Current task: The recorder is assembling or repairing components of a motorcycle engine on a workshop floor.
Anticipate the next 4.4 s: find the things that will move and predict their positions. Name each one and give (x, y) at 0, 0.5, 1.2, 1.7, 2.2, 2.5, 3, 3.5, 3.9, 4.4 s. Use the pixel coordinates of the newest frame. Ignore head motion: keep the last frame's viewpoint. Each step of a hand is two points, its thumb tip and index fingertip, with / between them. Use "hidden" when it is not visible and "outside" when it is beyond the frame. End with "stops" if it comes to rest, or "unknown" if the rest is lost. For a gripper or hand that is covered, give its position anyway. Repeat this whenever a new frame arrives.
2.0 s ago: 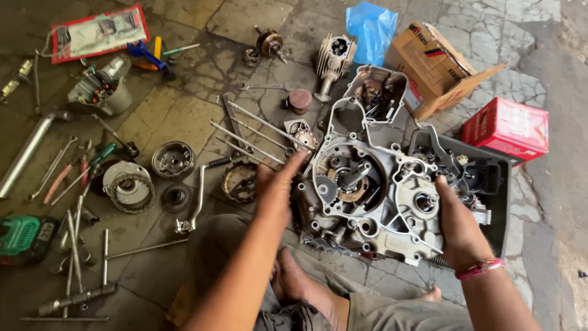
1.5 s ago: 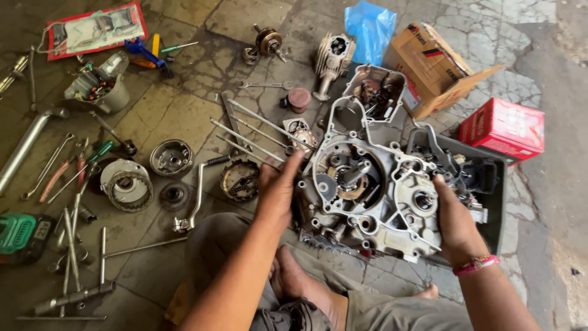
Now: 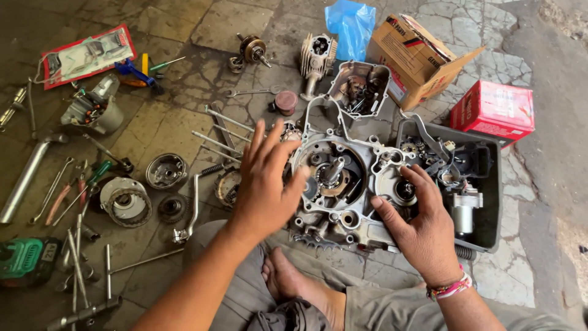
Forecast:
left hand: (316, 178)/(298, 141) (322, 165)/(323, 137) (321, 155)/(311, 124) (205, 254)/(189, 240) (247, 264)/(224, 237) (245, 263)/(226, 237) (233, 241)/(216, 227) (232, 260)/(224, 252) (229, 236)/(218, 227) (233, 231)/(221, 226)
right hand: (377, 203)/(406, 170) (377, 204)/(406, 171) (388, 197)/(417, 151) (433, 239)/(431, 235) (424, 252)/(421, 251) (424, 257)/(425, 249) (438, 175)/(432, 178) (377, 118)/(377, 123) (407, 140)/(401, 141) (300, 263)/(298, 281)

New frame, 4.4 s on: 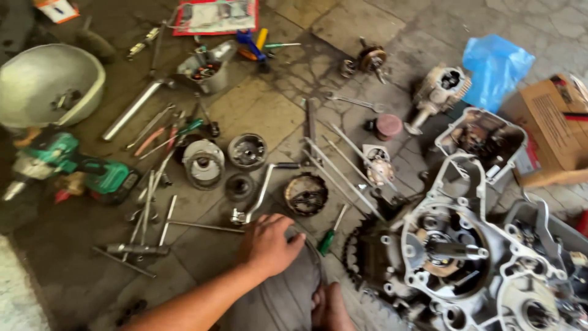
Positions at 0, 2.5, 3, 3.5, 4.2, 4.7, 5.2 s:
left hand: (301, 235)/(290, 224) (245, 151)/(247, 171) (257, 164)/(263, 180) (250, 159)/(257, 173) (289, 223)/(276, 202) (287, 228)/(272, 209) outside/(312, 327)

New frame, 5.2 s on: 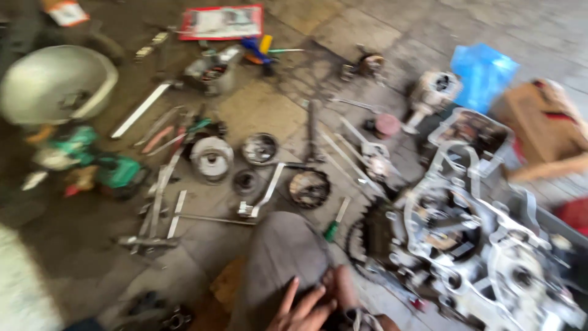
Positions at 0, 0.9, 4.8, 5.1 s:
large dented metal bowl: (60, 85) (60, 85) (108, 84) (165, 210)
bunch of long steel bolts: (73, 99) (73, 99) (114, 99) (179, 205)
right hand: (343, 299)/(345, 304) (340, 264)/(335, 273) (266, 215)/(253, 220) (270, 217)/(263, 218)

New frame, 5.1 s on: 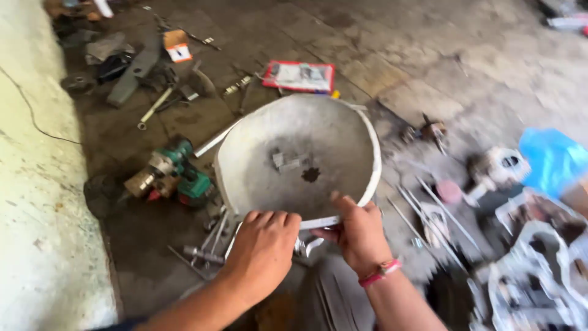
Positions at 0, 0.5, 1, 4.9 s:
large dented metal bowl: (298, 160) (317, 244) (332, 236) hidden
bunch of long steel bolts: (289, 162) (314, 235) (324, 227) hidden
left hand: (287, 230)/(289, 227) (250, 206)/(244, 197) (259, 204)/(261, 198) unknown
right hand: (343, 194)/(333, 195) (395, 275)/(382, 268) (344, 259)/(346, 240) outside

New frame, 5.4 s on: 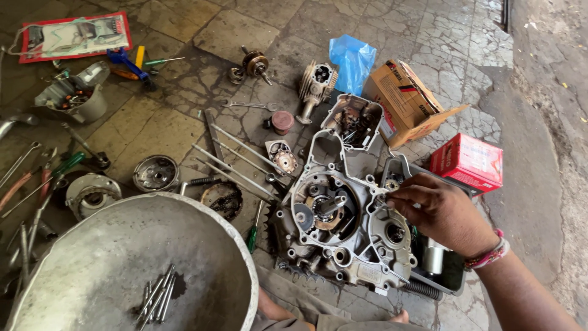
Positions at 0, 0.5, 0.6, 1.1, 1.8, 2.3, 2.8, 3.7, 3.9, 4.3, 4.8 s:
large dented metal bowl: hidden (138, 274) (137, 283) (166, 303) (163, 305) (159, 307) (168, 299) (91, 97) (134, 75) (159, 100) (138, 88)
bunch of long steel bolts: hidden (159, 291) (159, 291) (167, 290) (171, 302) (170, 305) (169, 258) hidden hidden hidden (403, 273)
right hand: (395, 209)/(390, 198) (393, 205)/(389, 196) (404, 199)/(395, 182) (193, 317)/(163, 299) (192, 314)/(177, 284) (185, 314)/(179, 288) (174, 278)/(185, 267) (339, 216)/(336, 222) (351, 209)/(348, 215) (378, 219)/(376, 225) (400, 272)/(395, 284)

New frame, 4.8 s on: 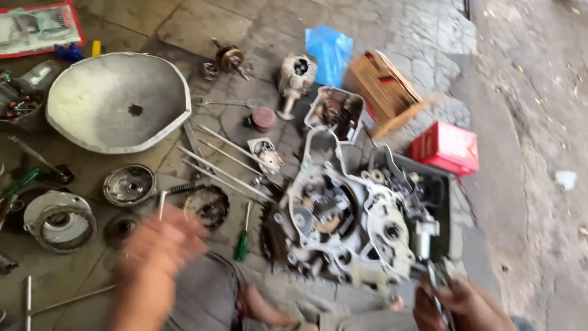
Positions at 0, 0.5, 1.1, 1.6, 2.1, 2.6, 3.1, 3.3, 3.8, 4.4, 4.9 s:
bunch of long steel bolts: (437, 285) outside outside outside outside outside outside outside outside outside outside
left hand: (176, 233)/(181, 214) outside/(410, 326) outside outside outside outside/(386, 314) outside/(392, 322) outside/(393, 326) (392, 322)/(402, 330) (383, 317)/(393, 325) outside
right hand: (435, 284)/(430, 296) outside outside outside (419, 328)/outside (403, 326)/outside outside outside outside outside outside

